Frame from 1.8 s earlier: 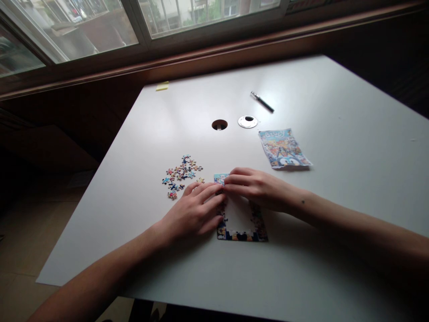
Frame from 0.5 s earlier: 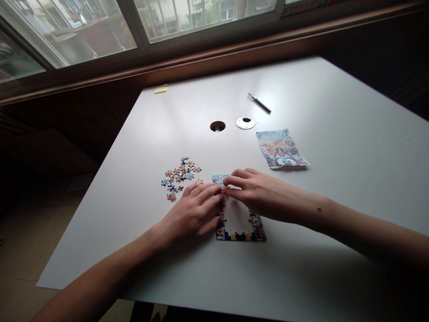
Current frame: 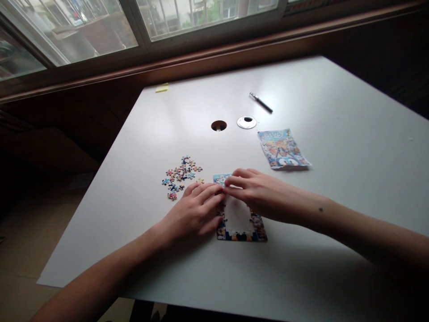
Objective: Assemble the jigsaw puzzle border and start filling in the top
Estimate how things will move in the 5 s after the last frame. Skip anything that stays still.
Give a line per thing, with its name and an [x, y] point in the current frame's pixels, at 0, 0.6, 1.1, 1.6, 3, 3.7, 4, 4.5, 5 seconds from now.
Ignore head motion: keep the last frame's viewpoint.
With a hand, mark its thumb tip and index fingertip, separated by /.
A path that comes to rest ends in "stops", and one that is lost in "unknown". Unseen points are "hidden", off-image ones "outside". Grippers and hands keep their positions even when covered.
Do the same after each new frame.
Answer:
left hand: [220, 217]/[229, 197] [220, 217]/[228, 198] [220, 218]/[228, 198] [221, 217]/[228, 198] [220, 217]/[228, 199] [213, 206]/[222, 196] [202, 193]/[209, 173] [185, 177]/[192, 169] [188, 182]/[192, 180]
right hand: [239, 195]/[228, 199] [239, 197]/[234, 203] [236, 195]/[228, 200] [239, 194]/[239, 203] [240, 194]/[236, 201] [237, 192]/[234, 196] [238, 191]/[236, 195] [240, 188]/[237, 192] [245, 178]/[244, 185]

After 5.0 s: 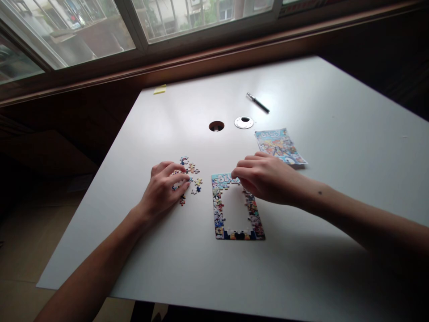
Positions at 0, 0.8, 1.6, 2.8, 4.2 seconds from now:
light blue puzzle piece: [190, 179] [214, 204] [215, 220] [234, 186] [233, 184]
left hand: [187, 182]/[190, 179] [211, 206]/[212, 202] [219, 229]/[212, 215] [199, 211]/[205, 214] [200, 215]/[208, 218]
right hand: [243, 177]/[242, 183] [227, 209]/[220, 209] [222, 227]/[219, 229] [238, 187]/[240, 187] [240, 182]/[231, 184]

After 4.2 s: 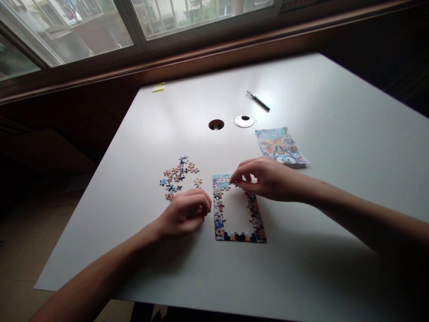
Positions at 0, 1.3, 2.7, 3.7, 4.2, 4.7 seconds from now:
right hand: [240, 182]/[231, 184] [238, 181]/[235, 185] [242, 186]/[244, 188] [243, 188]/[247, 190] stops

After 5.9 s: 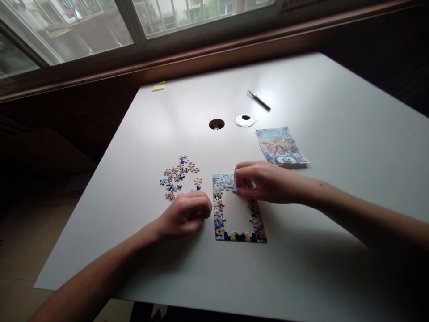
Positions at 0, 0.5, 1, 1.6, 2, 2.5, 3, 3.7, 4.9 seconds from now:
pink and blue puzzle piece: [170, 196] [170, 196] [170, 196] [170, 196] [170, 196] [170, 196] [170, 196] [169, 197] [240, 181]
left hand: [197, 216]/[207, 221] [198, 216]/[207, 221] [199, 217]/[207, 221] [199, 217]/[207, 221] [201, 217]/[207, 224] [153, 170]/[162, 171] [164, 194]/[162, 193] [167, 193]/[171, 192] [242, 187]/[243, 181]
right hand: [243, 190]/[247, 192] [242, 190]/[246, 192] [238, 189]/[238, 191] [241, 183]/[236, 188] [246, 185]/[235, 191] [243, 166]/[238, 168] [245, 163]/[241, 163] [245, 163]/[240, 164] [248, 184]/[246, 182]

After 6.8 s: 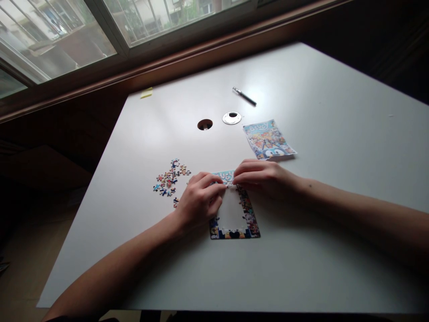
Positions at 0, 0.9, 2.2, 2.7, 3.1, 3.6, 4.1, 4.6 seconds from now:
right hand: [241, 184]/[236, 188] [238, 180]/[232, 178] [236, 181]/[233, 179] [236, 187]/[232, 186] [237, 186]/[232, 185] [237, 187]/[231, 187] [238, 186]/[231, 188] [247, 178]/[235, 181]

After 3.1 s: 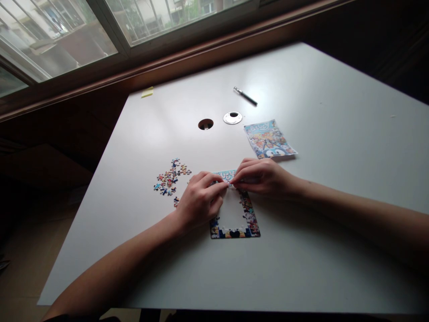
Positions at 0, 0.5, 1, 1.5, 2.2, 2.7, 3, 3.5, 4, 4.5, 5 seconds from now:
right hand: [237, 186]/[232, 185] [237, 187]/[231, 187] [239, 185]/[231, 188] [247, 178]/[236, 181] [251, 173]/[239, 180] [248, 173]/[238, 184] [247, 176]/[237, 186] [245, 176]/[239, 186] [245, 176]/[239, 185] [244, 178]/[242, 189] [248, 177]/[239, 187]

